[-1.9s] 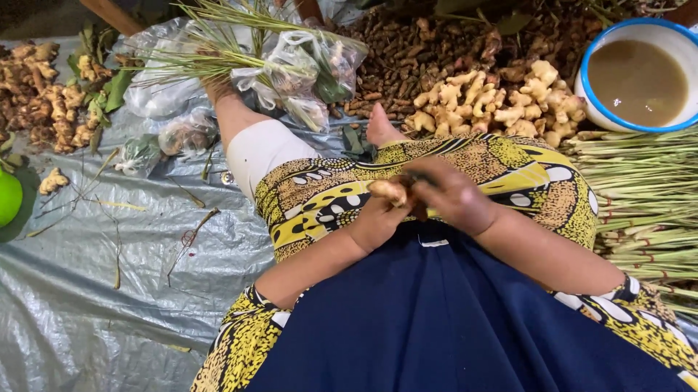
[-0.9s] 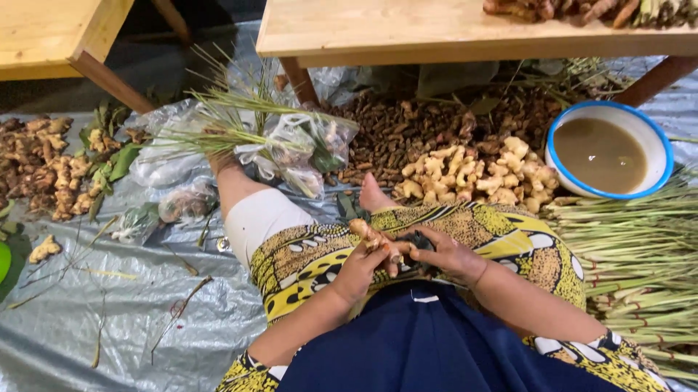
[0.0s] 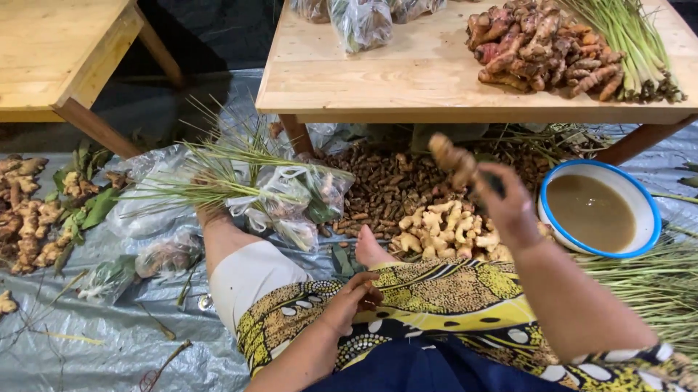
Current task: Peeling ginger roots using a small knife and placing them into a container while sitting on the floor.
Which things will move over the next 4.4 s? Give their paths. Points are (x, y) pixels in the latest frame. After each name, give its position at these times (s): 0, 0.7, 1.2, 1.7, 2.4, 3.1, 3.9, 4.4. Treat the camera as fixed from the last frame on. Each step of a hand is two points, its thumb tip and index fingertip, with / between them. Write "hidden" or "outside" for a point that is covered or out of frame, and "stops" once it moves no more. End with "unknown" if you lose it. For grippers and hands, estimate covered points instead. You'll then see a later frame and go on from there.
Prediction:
pale pinkish elongated ginger root: (458, 164) (498, 44) (492, 48) hidden hidden hidden hidden hidden
dark brown knobby ginger root: (460, 180) (460, 180) (460, 180) (460, 180) (466, 172) (418, 203) (393, 309) (403, 314)
dark green scouring pad: (491, 184) (525, 32) (513, 68) (508, 197) (475, 212) (439, 229) (406, 307) (422, 300)
left hand: (368, 283)/(378, 278) (367, 290)/(379, 287) (370, 290)/(381, 286) (368, 283)/(380, 280) (371, 284)/(381, 284) (378, 281)/(365, 254) (398, 329)/(398, 311) (411, 331)/(406, 316)
right hand: (477, 189)/(479, 171) (530, 60)/(512, 38) (522, 73)/(507, 62) (505, 189)/(503, 184) (459, 181)/(476, 174) (434, 217)/(423, 213) (406, 313)/(391, 289) (419, 301)/(409, 269)

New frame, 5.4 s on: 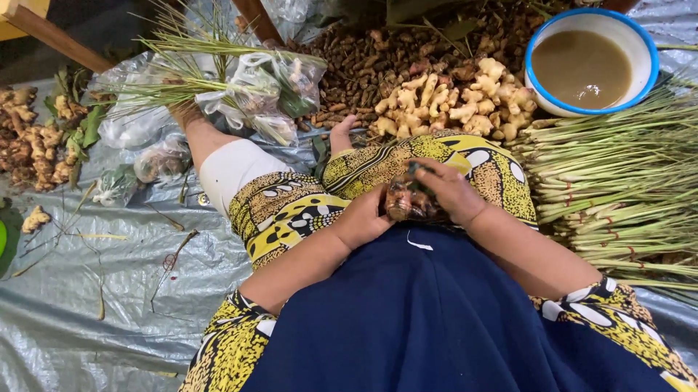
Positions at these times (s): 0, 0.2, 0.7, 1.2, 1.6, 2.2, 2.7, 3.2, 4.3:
dark brown knobby ginger root: (405, 201) (404, 198) (403, 197) (398, 201) (389, 199) (390, 198) (395, 199) (395, 196) (390, 189)
dark green scouring pad: (416, 174) (436, 159) (413, 164) (397, 172) (400, 181) (403, 184) (420, 151) (411, 161) (413, 156)
left hand: (402, 215)/(398, 196) (399, 208)/(395, 191) (398, 208)/(392, 192) (398, 210)/(393, 196) (384, 210)/(386, 197) (391, 204)/(388, 197) (393, 205)/(388, 197) (396, 207)/(387, 196) (390, 177)/(390, 204)
right hand: (410, 171)/(398, 158) (455, 143)/(435, 125) (411, 166)/(404, 152) (397, 177)/(387, 163) (398, 191)/(389, 174) (402, 191)/(397, 173) (410, 140)/(405, 133) (412, 155)/(409, 143) (404, 169)/(404, 137)

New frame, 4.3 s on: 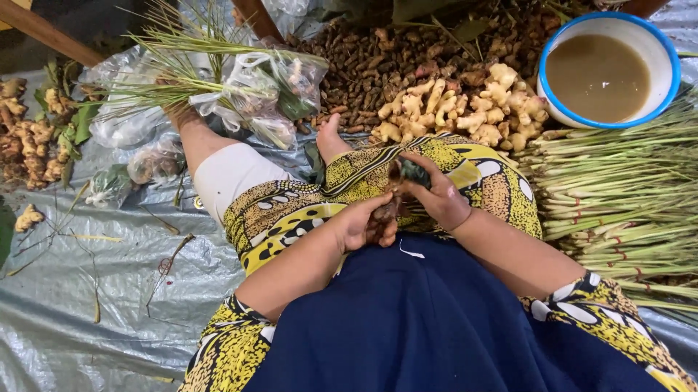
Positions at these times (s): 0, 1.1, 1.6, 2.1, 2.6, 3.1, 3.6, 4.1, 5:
dark brown knobby ginger root: (389, 204) (402, 203) (393, 197) (394, 191) (392, 192) (390, 191) (408, 199) (410, 202) (380, 192)
dark green scouring pad: (412, 172) (428, 157) (417, 169) (433, 158) (420, 169) (417, 174) (428, 164) (439, 156) (406, 185)
left hand: (390, 192)/(389, 219) (398, 208)/(390, 219) (392, 203)/(393, 209) (389, 199)/(387, 206) (391, 200)/(390, 208) (385, 200)/(385, 205) (399, 213)/(395, 200) (395, 214)/(392, 199) (381, 188)/(385, 183)
right hand: (404, 184)/(403, 153) (424, 158)/(423, 154) (406, 177)/(403, 155) (428, 161)/(420, 153) (417, 171)/(411, 162) (407, 178)/(402, 169) (433, 163)/(408, 158) (425, 152)/(417, 145) (397, 187)/(385, 178)

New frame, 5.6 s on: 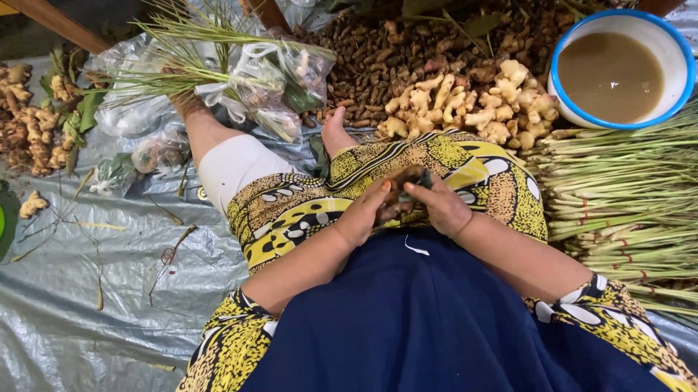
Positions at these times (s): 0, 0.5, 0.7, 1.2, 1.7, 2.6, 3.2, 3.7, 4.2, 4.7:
dark brown knobby ginger root: (399, 192) (402, 194) (402, 195) (398, 197) (396, 184) (395, 193) (411, 206) (397, 194) (408, 202) (394, 213)
dark green scouring pad: (419, 184) (429, 180) (441, 177) (424, 178) (436, 184) (430, 183) (435, 195) (443, 184) (428, 190) (407, 210)
left hand: (391, 179)/(406, 176) (387, 191)/(401, 184) (380, 187)/(397, 185) (412, 215)/(396, 182) (403, 197)/(385, 170) (399, 212)/(396, 169) (407, 227)/(417, 185) (396, 214)/(396, 167) (396, 224)/(409, 179) (402, 218)/(402, 203)
right hand: (403, 184)/(402, 176) (416, 181)/(410, 175) (429, 171)/(425, 175) (412, 184)/(408, 165) (419, 183)/(420, 159) (417, 181)/(412, 172) (423, 181)/(428, 200) (439, 169)/(426, 161) (418, 182)/(418, 192) (396, 201)/(387, 180)

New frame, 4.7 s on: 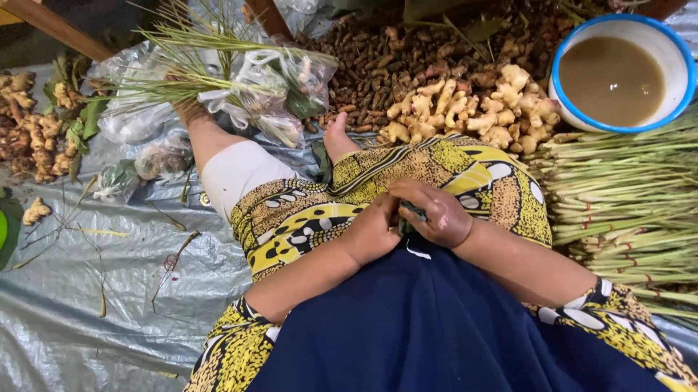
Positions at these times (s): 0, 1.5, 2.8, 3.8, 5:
dark brown knobby ginger root: (397, 218) (399, 205) (402, 221) (402, 192) (403, 217)
dark green scouring pad: (410, 215) hidden (400, 188) (456, 168) (410, 193)
left hand: (405, 223)/(405, 207) (396, 224)/(400, 188) (400, 202)/(399, 201) (389, 203)/(388, 197) (394, 230)/(393, 218)
right hand: (399, 206)/(391, 185) (409, 212)/(412, 196) (398, 200)/(392, 161) (447, 175)/(444, 165) (405, 199)/(404, 186)

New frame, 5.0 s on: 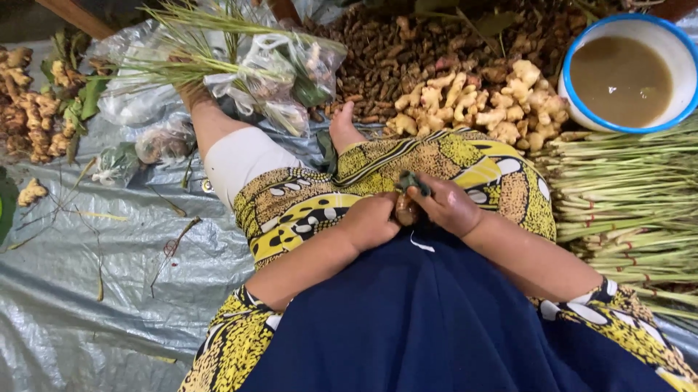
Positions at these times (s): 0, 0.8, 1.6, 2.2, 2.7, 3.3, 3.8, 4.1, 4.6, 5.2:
dark brown knobby ginger root: (406, 209) (404, 202) (392, 190) (392, 186) (393, 186) (392, 185) (393, 185) (393, 188) (394, 185) (382, 173)
dark green scouring pad: (414, 185) (418, 179) (406, 194) (412, 182) (406, 190) (399, 191) (429, 175) (421, 183) (410, 182) (438, 159)
left hand: (397, 223)/(395, 210) (403, 214)/(401, 205) (390, 211)/(391, 197) (394, 202)/(392, 198) (401, 204)/(399, 199) (401, 201)/(400, 199) (393, 194)/(395, 187) (385, 204)/(390, 193) (397, 206)/(391, 196) (384, 187)/(380, 178)
right hand: (409, 191)/(408, 179) (412, 185)/(415, 167) (419, 196)/(402, 187) (421, 189)/(406, 176) (420, 192)/(405, 186) (418, 193)/(401, 183) (444, 178)/(429, 166) (432, 186)/(409, 187) (440, 201)/(403, 190) (448, 162)/(438, 148)

